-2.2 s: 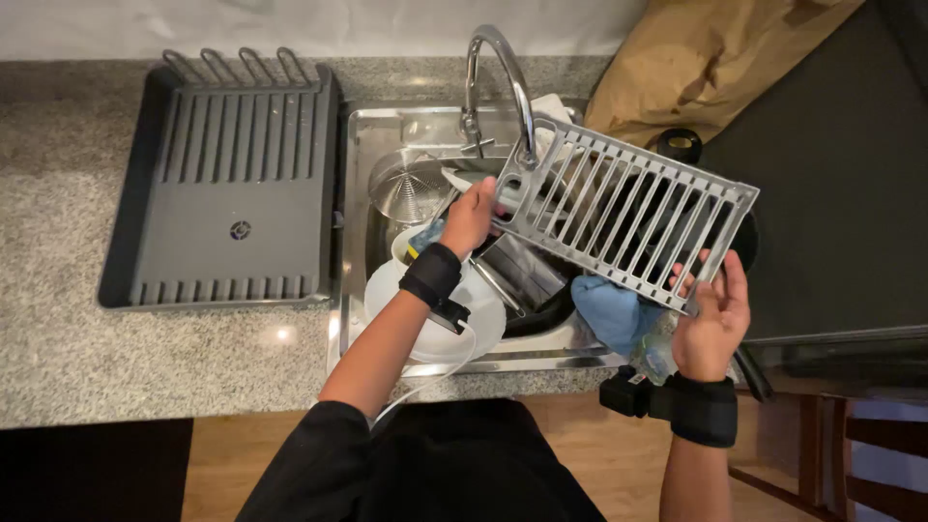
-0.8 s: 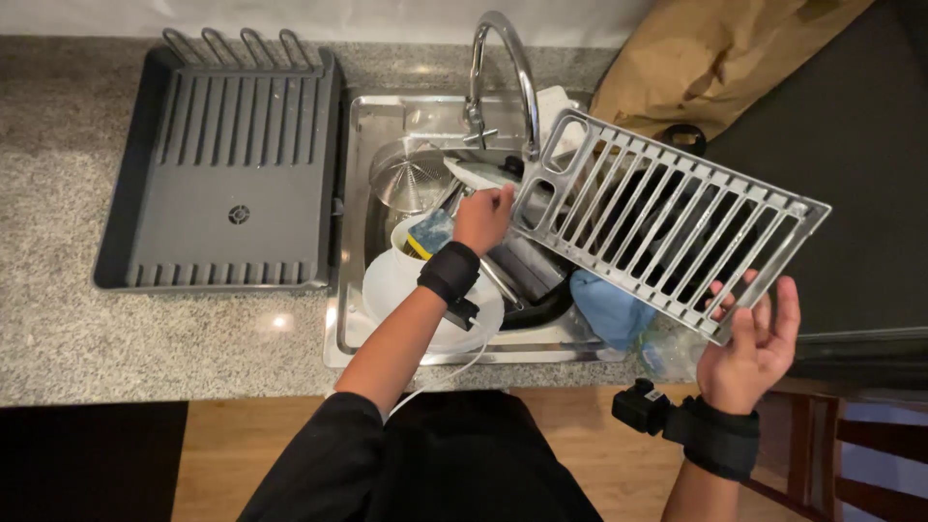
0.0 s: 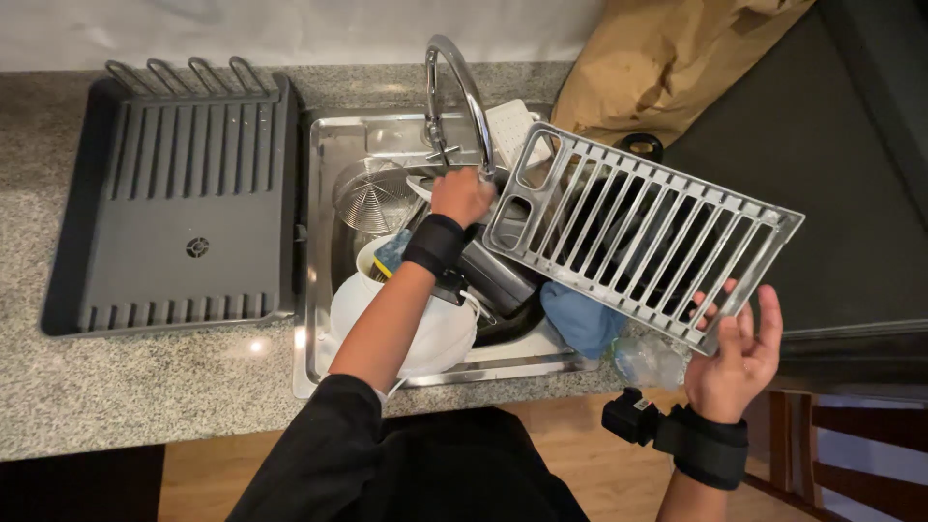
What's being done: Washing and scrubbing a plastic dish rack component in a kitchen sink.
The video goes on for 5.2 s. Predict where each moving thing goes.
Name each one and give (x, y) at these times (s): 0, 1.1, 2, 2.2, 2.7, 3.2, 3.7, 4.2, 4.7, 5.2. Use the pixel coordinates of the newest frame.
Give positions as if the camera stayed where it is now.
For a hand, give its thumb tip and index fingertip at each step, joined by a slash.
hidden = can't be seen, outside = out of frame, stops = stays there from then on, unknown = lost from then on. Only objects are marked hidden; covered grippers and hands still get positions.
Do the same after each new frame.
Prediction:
light gray slatted dish rack insert: (641, 236) (577, 216) (487, 226) (468, 225) (421, 222) (400, 209) (394, 202) (391, 201) (428, 203) (473, 206)
left hand: (489, 187)/(475, 181) (450, 190)/(452, 184) (375, 233)/(375, 225) (354, 238)/(353, 228) (316, 242)/(308, 236) (297, 253)/(282, 230) (285, 255)/(267, 227) (282, 249)/(265, 222) (322, 250)/(309, 220) (369, 262)/(357, 213)
right hand: (731, 318)/(768, 289) (668, 283)/(683, 251) (601, 259)/(600, 237) (583, 254)/(576, 232) (530, 263)/(525, 226) (512, 246)/(508, 207) (512, 234)/(503, 209) (516, 242)/(503, 206) (563, 216)/(547, 200) (583, 249)/(590, 212)

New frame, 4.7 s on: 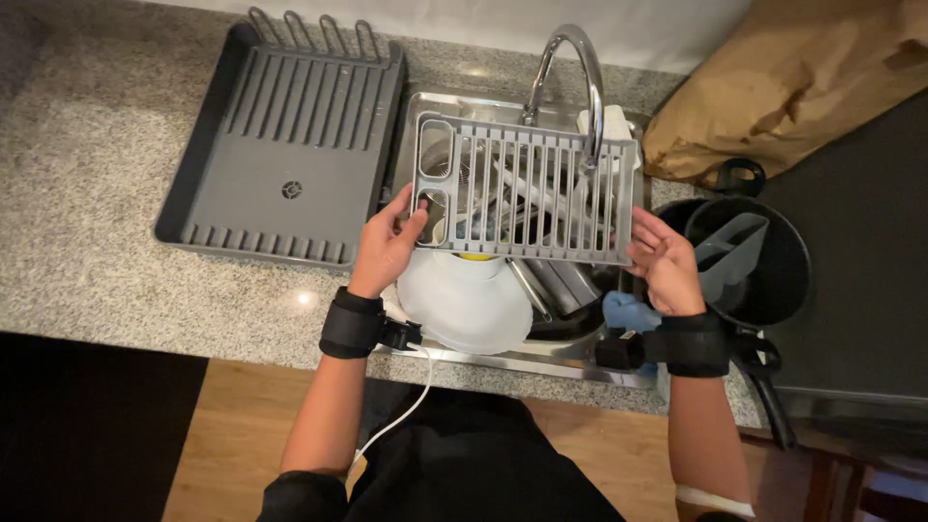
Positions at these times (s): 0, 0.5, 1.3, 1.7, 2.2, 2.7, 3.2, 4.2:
light gray slatted dish rack insert: (523, 190) (563, 202) (549, 205) (514, 201) (555, 211) (587, 219) (619, 222) (551, 180)
left hand: (420, 214)/(410, 185) (453, 236)/(451, 188) (445, 236)/(440, 189) (411, 239)/(408, 194) (448, 236)/(446, 192) (473, 237)/(471, 197) (495, 230)/(503, 186) (433, 206)/(435, 160)
right hand: (652, 227)/(635, 210) (665, 263)/(678, 229) (653, 266)/(661, 231) (620, 264)/(624, 222) (658, 277)/(667, 238) (686, 293)/(701, 255) (706, 307)/(724, 280) (633, 262)/(656, 268)

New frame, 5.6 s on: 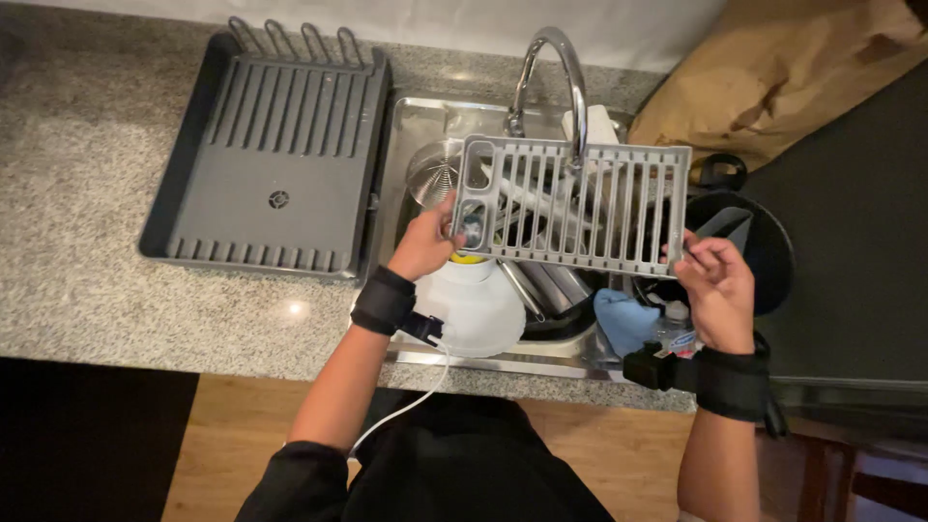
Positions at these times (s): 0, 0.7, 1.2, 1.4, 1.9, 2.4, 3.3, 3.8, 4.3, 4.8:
light gray slatted dish rack insert: (571, 206) (620, 211) (595, 227) (590, 226) (596, 243) (584, 234) (524, 233) (535, 228) (624, 231) (678, 234)
left hand: (463, 239)/(456, 189) (492, 230)/(501, 177) (483, 219)/(489, 182) (473, 214)/(485, 191) (466, 213)/(473, 170) (473, 211)/(470, 169) (416, 223)/(411, 207) (436, 219)/(430, 219) (509, 203)/(507, 200) (569, 187)/(570, 157)
right hand: (682, 265)/(699, 251) (716, 292)/(743, 269) (712, 296)/(717, 268) (727, 298)/(715, 268) (699, 286)/(716, 271) (688, 284)/(688, 269) (612, 269)/(615, 246) (625, 275)/(627, 247) (708, 298)/(723, 258) (746, 313)/(766, 278)

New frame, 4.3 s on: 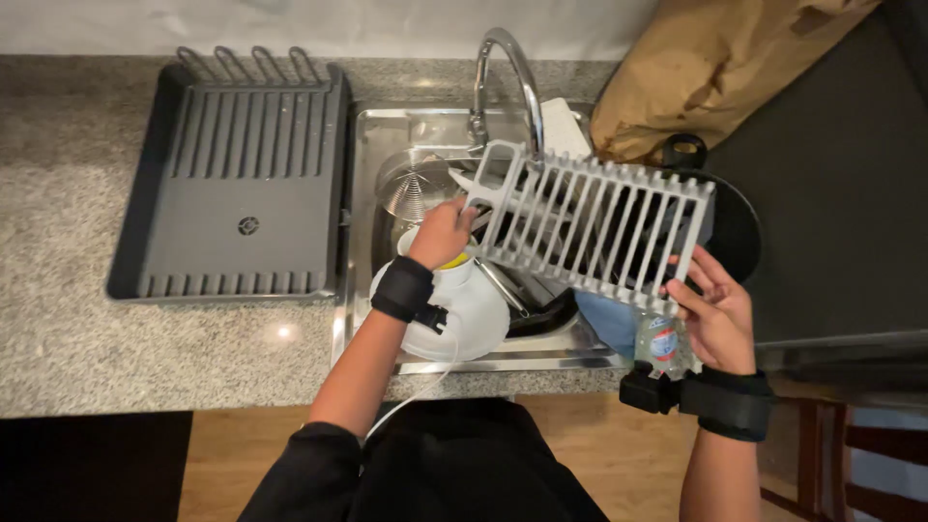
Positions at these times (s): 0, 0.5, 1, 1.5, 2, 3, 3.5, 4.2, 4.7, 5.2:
light gray slatted dish rack insert: (587, 228) (639, 225) (638, 227) (619, 223) (567, 236) (570, 233) (534, 246) (529, 243) (549, 243) (573, 247)
left hand: (473, 211)/(471, 208) (530, 189)/(528, 160) (510, 215)/(532, 174) (498, 202)/(519, 155) (451, 215)/(457, 168) (440, 237)/(427, 178) (424, 239)/(417, 191) (431, 234)/(422, 191) (448, 223)/(442, 188) (452, 211)/(457, 196)
right hand: (673, 286)/(685, 245) (711, 297)/(727, 260) (711, 297)/(728, 261) (703, 285)/(722, 249) (686, 281)/(710, 248) (656, 281)/(649, 280) (610, 287)/(614, 268) (612, 288)/(622, 267) (640, 291)/(645, 270) (701, 271)/(686, 260)

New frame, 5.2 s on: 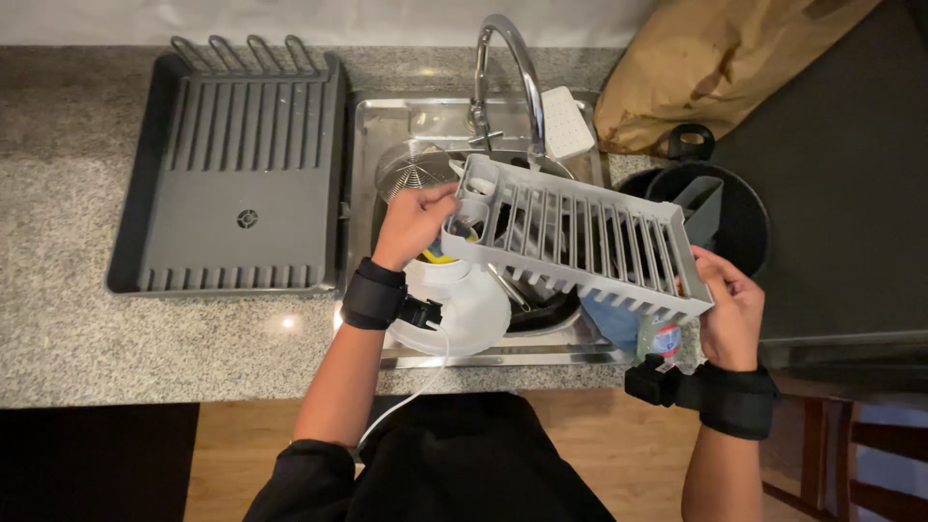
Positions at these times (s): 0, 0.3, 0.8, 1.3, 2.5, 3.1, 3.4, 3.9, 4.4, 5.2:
light gray slatted dish rack insert: (576, 238) (556, 240) (529, 238) (570, 244) (541, 264) (528, 256) (514, 226) (470, 207) (488, 237) (535, 149)
left hand: (452, 200)/(457, 186) (436, 218)/(437, 192) (417, 240)/(415, 204) (460, 252)/(460, 209) (430, 216)/(430, 175) (400, 197)/(418, 192) (365, 192)/(404, 167) (397, 211)/(372, 146) (410, 214)/(407, 145) (398, 263)/(346, 208)
right hand: (705, 262)/(690, 251) (677, 271)/(669, 254) (641, 272)/(643, 241) (681, 277)/(690, 247) (653, 319)/(658, 303) (640, 299)/(635, 300) (628, 291)/(609, 293) (612, 250)/(606, 239) (557, 295)/(563, 264) (533, 264)/(567, 235)

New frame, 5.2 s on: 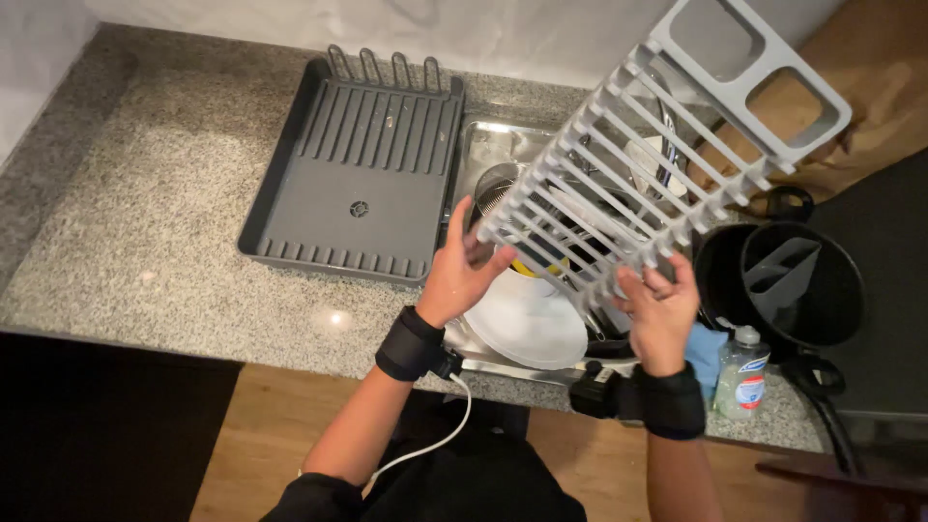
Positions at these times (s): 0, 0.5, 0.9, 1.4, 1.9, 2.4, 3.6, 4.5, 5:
light gray slatted dish rack insert: (652, 167) (563, 171) (466, 179) (360, 189) (346, 156) (348, 156) (361, 123) (355, 70) (355, 70)
yellow and blue sponge: (534, 261) (534, 261) (534, 261) (534, 261) (534, 261) (534, 261) (534, 261) (504, 217) (509, 222)
left hand: (509, 253)/(465, 198) (450, 214)/(414, 182) (316, 188)/(318, 162) (231, 153)/(245, 140) (264, 161)/(263, 142) (289, 183)/(283, 178) (314, 174)/(314, 175) (490, 232)/(484, 223) (519, 222)/(495, 197)
right hand: (626, 275)/(661, 253) (573, 282)/(594, 252) (520, 241)/(587, 177) (419, 221)/(418, 205) (387, 200)/(385, 188) (384, 186)/(388, 182) (360, 184)/(379, 172) (601, 256)/(603, 255) (661, 275)/(683, 269)

